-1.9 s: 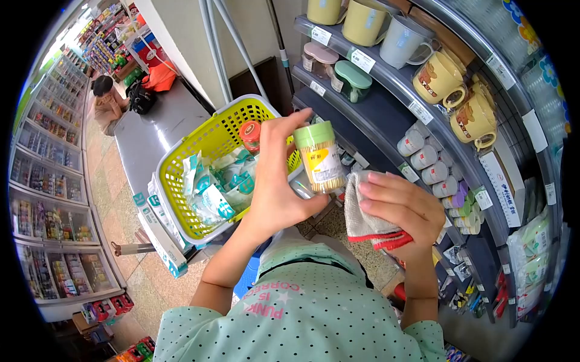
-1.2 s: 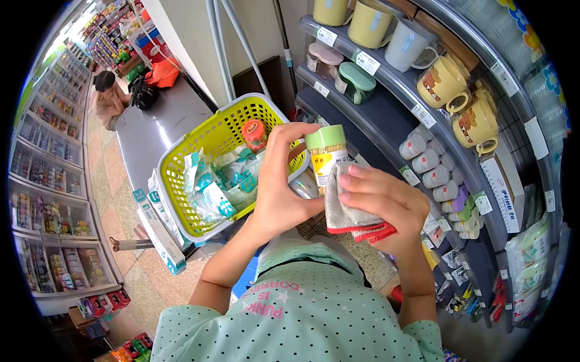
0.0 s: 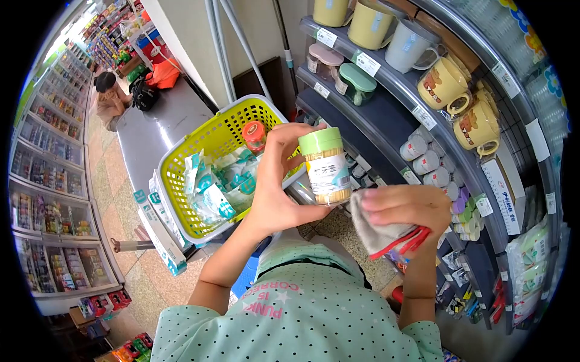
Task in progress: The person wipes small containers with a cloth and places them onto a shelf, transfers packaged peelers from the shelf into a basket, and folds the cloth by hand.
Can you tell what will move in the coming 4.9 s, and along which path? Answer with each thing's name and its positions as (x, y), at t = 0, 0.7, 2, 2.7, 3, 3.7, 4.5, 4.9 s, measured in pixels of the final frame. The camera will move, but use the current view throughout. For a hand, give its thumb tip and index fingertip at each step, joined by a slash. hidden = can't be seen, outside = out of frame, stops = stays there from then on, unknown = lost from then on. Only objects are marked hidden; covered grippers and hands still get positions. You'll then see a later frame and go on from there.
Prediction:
toothpick jar with green lid: (325, 166) (335, 175) (311, 162) (287, 153) (291, 154) (288, 153) (279, 152) (245, 146)
gray cloth with red trim: (382, 226) (372, 191) (359, 214) (330, 183) (330, 174) (312, 200) (312, 195) (312, 151)
left hand: (328, 200)/(311, 128) (333, 207)/(333, 141) (322, 193)/(276, 139) (294, 186)/(286, 139) (288, 174)/(285, 139) (285, 175)/(283, 137) (280, 172)/(273, 136) (244, 163)/(234, 135)
right hand: (382, 245)/(373, 214) (363, 203)/(363, 180) (352, 220)/(346, 199) (318, 185)/(312, 164) (318, 179)/(319, 155) (305, 205)/(296, 186) (309, 201)/(297, 180) (303, 158)/(293, 139)

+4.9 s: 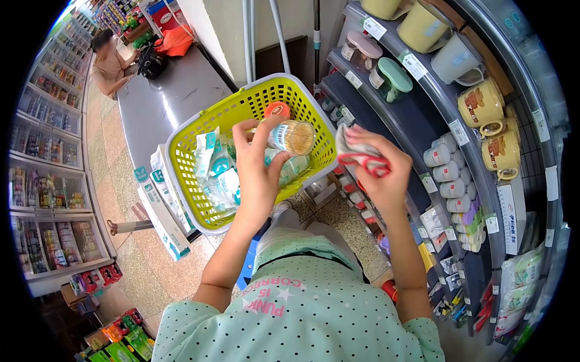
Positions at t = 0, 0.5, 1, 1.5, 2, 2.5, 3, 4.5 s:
toothpick jar with green lid: (289, 137) (272, 141) (274, 133) (277, 120) (284, 133) (384, 166) (457, 246) (467, 245)
gray cloth with red trim: (360, 152) (300, 159) (306, 161) (306, 161) (306, 161) (306, 161) hidden hidden
left hand: (283, 156)/(280, 123) (268, 158)/(263, 128) (269, 152)/(270, 119) (273, 142)/(250, 90) (289, 154)/(277, 120) (388, 187)/(375, 159) (461, 243)/(471, 222) (466, 246)/(477, 243)
right hand: (356, 162)/(353, 141) (304, 161)/(297, 148) (289, 134)/(298, 114) (285, 139)/(291, 114) (283, 166)/(297, 125) (363, 190)/(411, 170) (440, 250)/(466, 248) (456, 242)/(465, 250)

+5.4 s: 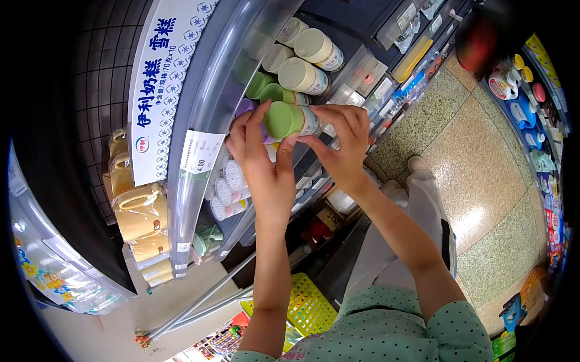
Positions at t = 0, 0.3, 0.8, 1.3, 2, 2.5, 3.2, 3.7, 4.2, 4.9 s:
toothpick jar with green lid: (292, 120) (288, 119) (283, 112) (280, 109) (281, 104) (286, 105) stops
small clear plastic piece: hidden hidden hidden hidden hidden hidden (361, 184) (359, 189) (348, 189) (332, 191)
left hand: (291, 134)/(272, 107) (288, 131)/(267, 105) (283, 125)/(262, 98) (281, 121)/(265, 93) (285, 114)/(267, 91) (277, 108)/(261, 88) (301, 106)/(269, 78) (256, 101)/(253, 79) (260, 103)/(256, 72) (259, 103)/(257, 76)
right hand: (302, 139)/(315, 110) (300, 136)/(312, 109) (295, 131)/(308, 104) (296, 129)/(310, 107) (295, 124)/(308, 103) (316, 137)/(324, 120) (351, 185)/(356, 173) (355, 192)/(357, 180) (353, 194)/(352, 182) (328, 196)/(328, 181)

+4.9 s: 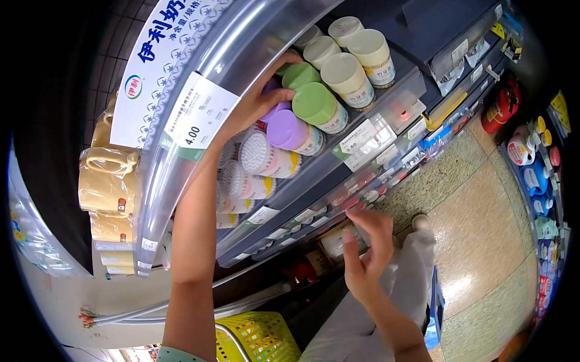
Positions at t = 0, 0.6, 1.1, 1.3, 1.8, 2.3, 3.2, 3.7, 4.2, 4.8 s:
small clear plastic piece: (352, 227) (352, 192) hidden hidden hidden hidden hidden hidden hidden hidden
left hand: (289, 99)/(297, 66) (285, 70)/(289, 52) (283, 60)/(293, 52) (269, 53)/(273, 47) (258, 47)/(258, 38) (269, 35)/(262, 25) (265, 32)/(259, 27) (301, 112)/(272, 88) (299, 111)/(275, 94) (400, 116)/(338, 53)
right hand: (345, 232)/(350, 213) (349, 199)/(351, 175) (347, 202)/(350, 177) (343, 196)/(345, 168) (337, 205)/(340, 175) (342, 207)/(345, 178) (346, 205)/(349, 176) (337, 233)/(342, 198) (384, 67)/(391, 20) (365, 33)/(354, 30)

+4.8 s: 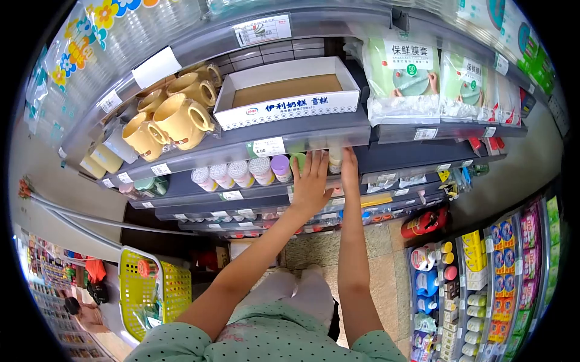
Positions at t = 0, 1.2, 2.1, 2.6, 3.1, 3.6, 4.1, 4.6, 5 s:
left hand: (330, 189)/(325, 154) (307, 190)/(293, 156) (318, 170)/(315, 152) (319, 168)/(315, 154) (285, 192)/(278, 164) (278, 196)/(276, 165) (279, 201)/(276, 166) (281, 206)/(271, 172) (268, 252)/(266, 254)
right hand: (344, 146)/(342, 139) (345, 159)/(356, 145) (327, 171)/(345, 156) (329, 170)/(343, 156) (323, 183)/(325, 163) (295, 172)/(299, 158) (294, 171)/(296, 160) (289, 180)/(293, 166) (271, 223)/(277, 229)

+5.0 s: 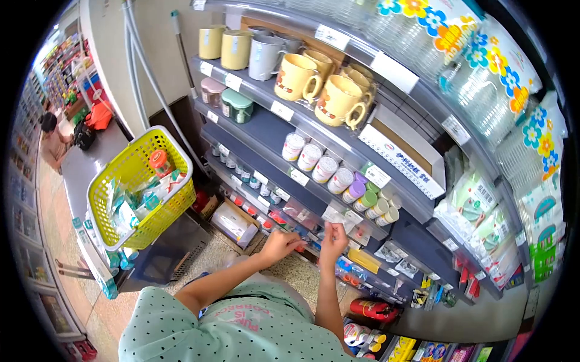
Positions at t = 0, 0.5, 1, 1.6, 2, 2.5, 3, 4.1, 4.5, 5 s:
small clear plastic piece: hidden (261, 202) hidden hidden hidden hidden (180, 160) (143, 163) hidden hidden
left hand: (303, 241)/(299, 241) (260, 210)/(256, 220) (181, 177)/(177, 191) (151, 185)/(149, 178) (164, 184)/(160, 177) (168, 172)/(165, 164) (179, 164)/(179, 158) (137, 178)/(135, 170) (157, 176)/(158, 166) (254, 211)/(257, 199)
right hand: (328, 222)/(327, 230) (261, 206)/(271, 220) (204, 178)/(214, 191) (166, 170)/(179, 179) (162, 169)/(174, 179) (165, 161)/(175, 175) (173, 161)/(186, 179) (144, 158)/(156, 168) (164, 163)/(177, 177) (264, 193)/(268, 211)

